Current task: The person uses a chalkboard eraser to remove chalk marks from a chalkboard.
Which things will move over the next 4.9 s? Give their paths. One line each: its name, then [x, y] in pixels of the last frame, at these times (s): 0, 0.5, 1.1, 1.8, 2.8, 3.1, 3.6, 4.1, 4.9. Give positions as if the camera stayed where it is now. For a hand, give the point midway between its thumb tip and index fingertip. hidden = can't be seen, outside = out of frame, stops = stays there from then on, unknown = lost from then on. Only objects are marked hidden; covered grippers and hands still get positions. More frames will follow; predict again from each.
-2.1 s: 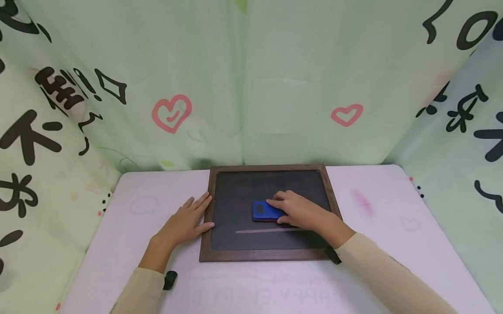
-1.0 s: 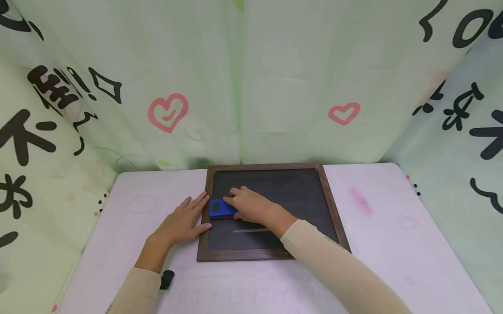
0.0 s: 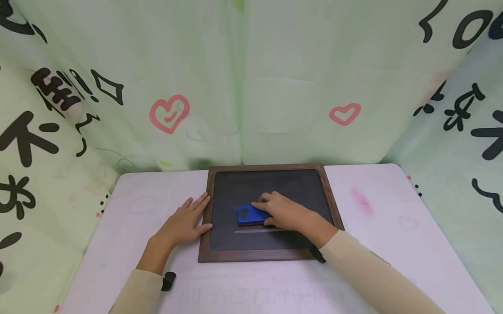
blue chalkboard eraser: [255, 215] [288, 209] [310, 208] [312, 217] [306, 228] [294, 228] [265, 226] [235, 225] [232, 236]
right hand: [264, 212] [297, 208] [318, 209] [321, 216] [314, 227] [302, 226] [274, 225] [244, 224] [244, 234]

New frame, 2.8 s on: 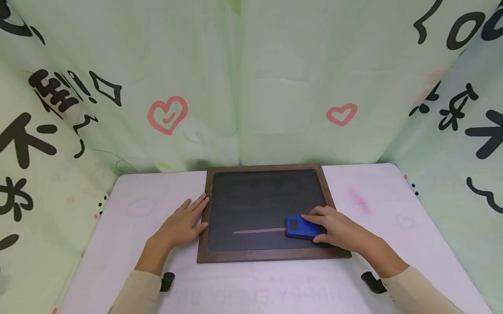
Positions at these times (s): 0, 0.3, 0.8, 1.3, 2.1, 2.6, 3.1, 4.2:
blue chalkboard eraser: [304, 228] [292, 228] [264, 226] [234, 226] [230, 237] [252, 231] [281, 222] [298, 218]
right hand: [312, 226] [301, 226] [272, 225] [243, 224] [243, 234] [262, 229] [292, 221] [307, 217]

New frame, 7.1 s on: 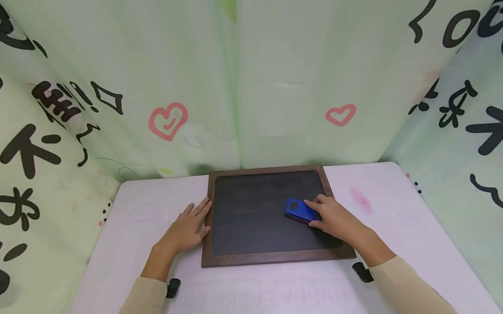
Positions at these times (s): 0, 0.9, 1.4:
blue chalkboard eraser: [303, 212] [310, 208] [342, 180]
right hand: [311, 211] [320, 207] [346, 185]

